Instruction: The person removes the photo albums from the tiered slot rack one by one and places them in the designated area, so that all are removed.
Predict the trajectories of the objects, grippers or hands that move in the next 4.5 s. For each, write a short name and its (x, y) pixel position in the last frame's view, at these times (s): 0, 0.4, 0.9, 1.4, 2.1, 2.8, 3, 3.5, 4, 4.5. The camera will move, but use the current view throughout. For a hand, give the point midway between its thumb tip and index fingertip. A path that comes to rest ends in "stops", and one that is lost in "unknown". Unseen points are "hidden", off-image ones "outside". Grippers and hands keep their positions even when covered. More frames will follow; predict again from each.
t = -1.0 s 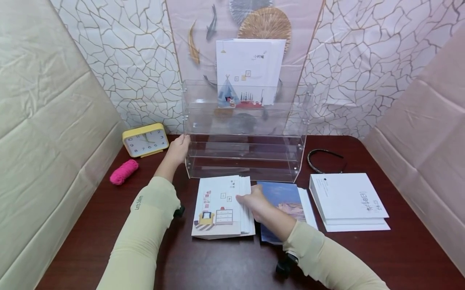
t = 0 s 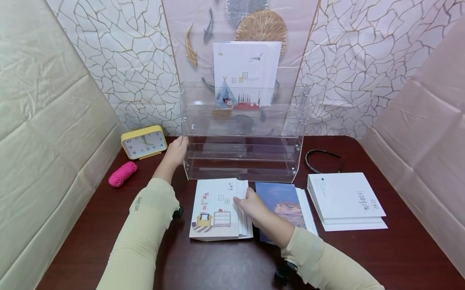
white photo album with blue teepee illustration: (246, 76) (246, 76) (246, 76) (246, 76) (246, 76) (246, 76) (246, 77) (242, 72) (236, 68) (232, 58)
right hand: (245, 192) (245, 192) (236, 191) (240, 164) (285, 67) (271, 68) (270, 75) (266, 65) (259, 66) (258, 56)

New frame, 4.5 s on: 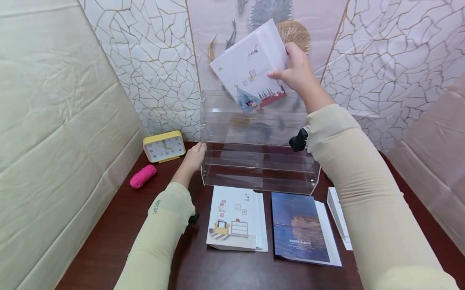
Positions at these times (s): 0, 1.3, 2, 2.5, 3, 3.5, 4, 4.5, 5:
white photo album with blue teepee illustration: (253, 67) (261, 51) (241, 134) (235, 199) (222, 212) (202, 216) (191, 215) (189, 220) (188, 225)
right hand: (280, 65) (294, 48) (268, 130) (252, 186) (241, 194) (227, 198) (212, 206) (204, 212) (203, 215)

